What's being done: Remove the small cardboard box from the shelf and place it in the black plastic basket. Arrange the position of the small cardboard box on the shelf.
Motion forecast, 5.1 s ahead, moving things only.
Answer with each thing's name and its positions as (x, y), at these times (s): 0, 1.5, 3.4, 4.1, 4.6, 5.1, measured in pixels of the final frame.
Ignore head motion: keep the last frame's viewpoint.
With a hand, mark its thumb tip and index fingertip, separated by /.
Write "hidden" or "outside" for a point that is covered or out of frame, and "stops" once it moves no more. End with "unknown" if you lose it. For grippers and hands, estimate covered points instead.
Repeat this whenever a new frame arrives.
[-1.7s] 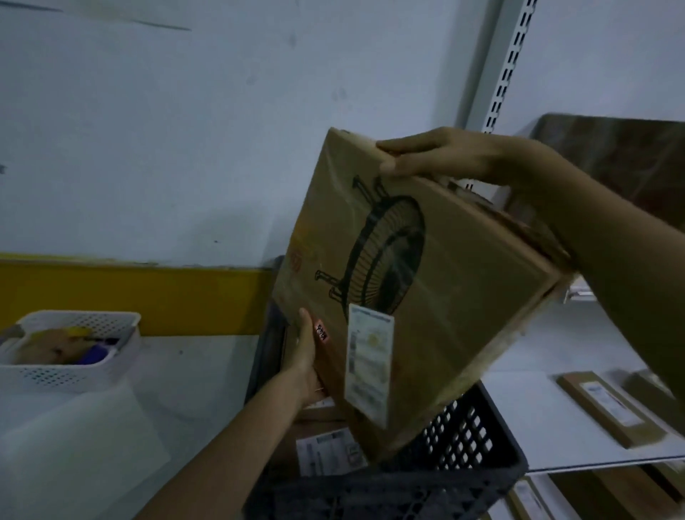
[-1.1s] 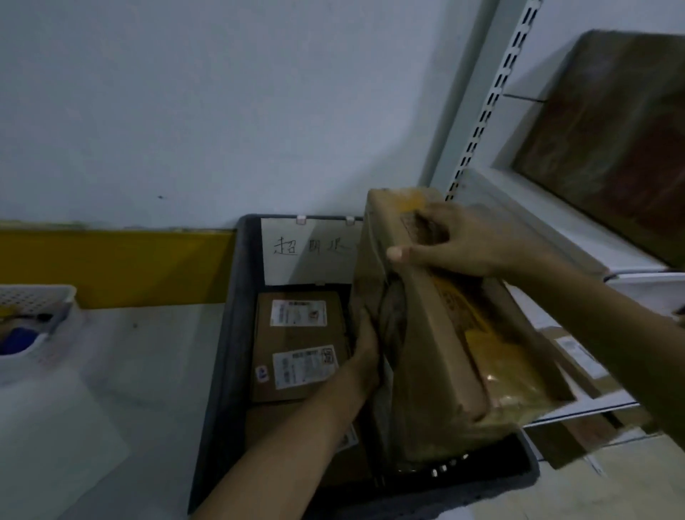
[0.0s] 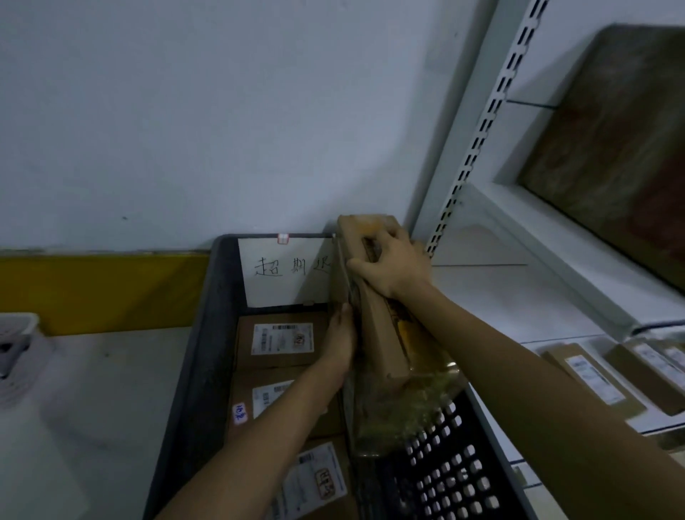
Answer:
large cardboard box with grill drawing: (391, 332) hidden hidden (651, 390) stops
flat cardboard box with white label: (592, 381) (592, 381) (607, 401) outside outside (656, 407)
left hand: (344, 291)/(355, 306) outside outside/(670, 464) outside outside outside
right hand: (349, 261)/(370, 235) outside (677, 451)/(640, 400) outside outside outside

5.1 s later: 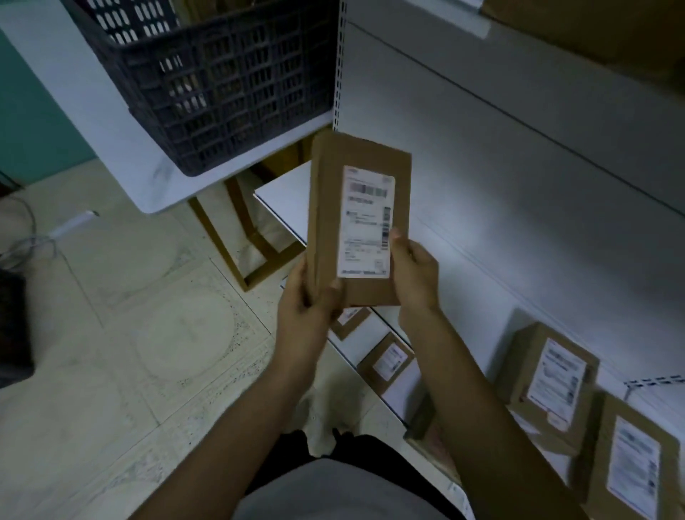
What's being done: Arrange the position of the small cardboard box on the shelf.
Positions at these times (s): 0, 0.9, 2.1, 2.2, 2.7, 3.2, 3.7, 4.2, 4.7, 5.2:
flat cardboard box with white label: (360, 220) (411, 319) (435, 309) stops
small cardboard box with label and red sticker: (549, 386) (549, 386) (552, 382) (556, 385) (528, 396) (518, 411) outside outside outside outside
left hand: (341, 278)/(323, 244) (381, 314)/(385, 311) (555, 394)/(550, 400) (562, 400)/(541, 397) (537, 447)/(522, 436) outside/(492, 448) outside unknown
right hand: (389, 229)/(377, 240) (425, 355)/(423, 355) (574, 427)/(576, 425) (579, 442)/(574, 433) (573, 474)/(587, 461) outside/(527, 496) outside outside outside unknown

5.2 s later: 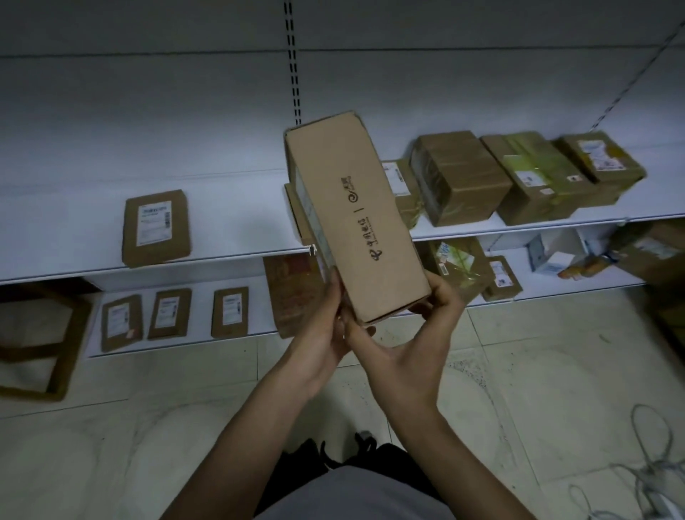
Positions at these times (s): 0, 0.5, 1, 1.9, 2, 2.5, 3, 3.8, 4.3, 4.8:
small cardboard box with label and red sticker: (356, 218) (407, 274) (371, 321) (277, 275) (262, 268) (226, 207) stops
slim cardboard box with label and slot: (296, 212) (296, 212) (296, 212) (296, 212) (296, 212) (296, 212) (296, 212) (319, 218) (318, 190) (295, 223)
left hand: (342, 270)/(369, 269) (372, 334)/(353, 296) (345, 299)/(352, 296) (260, 314)/(259, 312) (247, 303)/(247, 301) (214, 224)/(218, 221) (214, 236)/(220, 231) (314, 234)/(312, 239) (320, 239)/(304, 230) (256, 231)/(246, 220)
right hand: (343, 318)/(411, 273) (388, 338)/(408, 303) (413, 322)/(378, 386) (333, 298)/(327, 311) (331, 288)/(327, 298) (330, 222)/(329, 230) (335, 217)/(345, 217) (350, 230)/(346, 228) (346, 214)/(336, 206) (294, 183)/(289, 168)

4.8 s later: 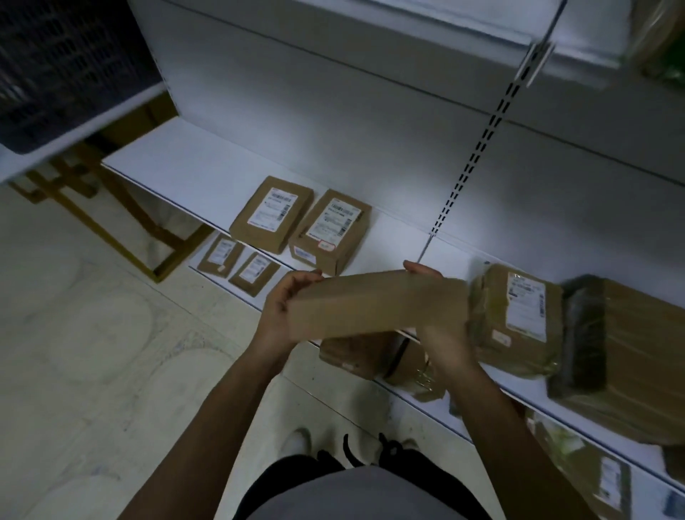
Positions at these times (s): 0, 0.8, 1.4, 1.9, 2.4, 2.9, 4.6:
slim cardboard box with label and slot: (377, 306) (381, 306) (401, 265) stops
small cardboard box with yellowish tape: (517, 318) (517, 318) (517, 318) (517, 318) (511, 314) (488, 295) outside
left hand: (325, 304)/(324, 285) (322, 325)/(331, 317) (357, 369)/(366, 351) (469, 367)/(470, 351) (480, 360)/(456, 341) (498, 349)/(467, 323) outside
right hand: (392, 285)/(399, 263) (380, 356)/(382, 349) (425, 340)/(419, 348) (531, 355)/(536, 360) (532, 364)/(517, 369) (528, 366)/(527, 344) outside

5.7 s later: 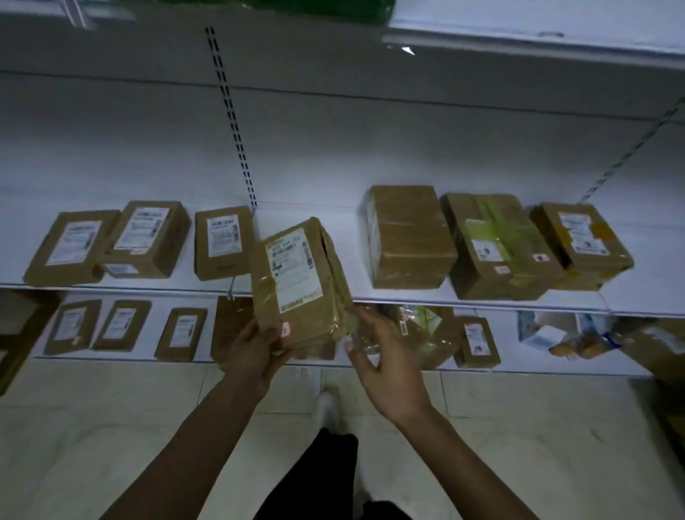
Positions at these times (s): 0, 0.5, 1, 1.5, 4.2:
small cardboard box with yellowish tape: (301, 283) (299, 243) stops
medium cardboard box wrapped in clear tape: (409, 236) (409, 236) (406, 228) (424, 231) (87, 462)
left hand: (283, 326)/(282, 314) (287, 259)/(283, 251) (325, 248)/(317, 237) (386, 264)/(367, 256) outside
right hand: (348, 344)/(353, 310) (416, 271)/(418, 264) (426, 240)/(449, 258) (432, 273)/(446, 274) (145, 413)/(149, 457)

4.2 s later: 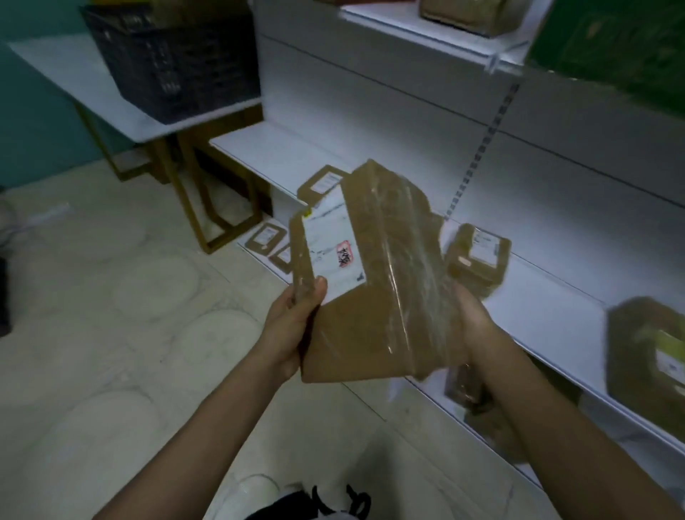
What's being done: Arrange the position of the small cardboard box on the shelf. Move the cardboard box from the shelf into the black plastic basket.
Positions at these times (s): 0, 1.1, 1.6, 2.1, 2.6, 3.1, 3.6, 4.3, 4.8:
medium cardboard box wrapped in clear tape: (375, 277) outside outside outside outside outside outside (163, 4) outside
left hand: (328, 282)/(334, 276) (74, 10)/outside outside outside outside outside (152, 11)/(164, 11) (153, 45)/(173, 40) (135, 13)/(147, 17)
right hand: (409, 273)/(406, 293) (158, 37)/outside outside outside outside outside (165, 32)/(177, 18) (174, 45)/(188, 34) outside

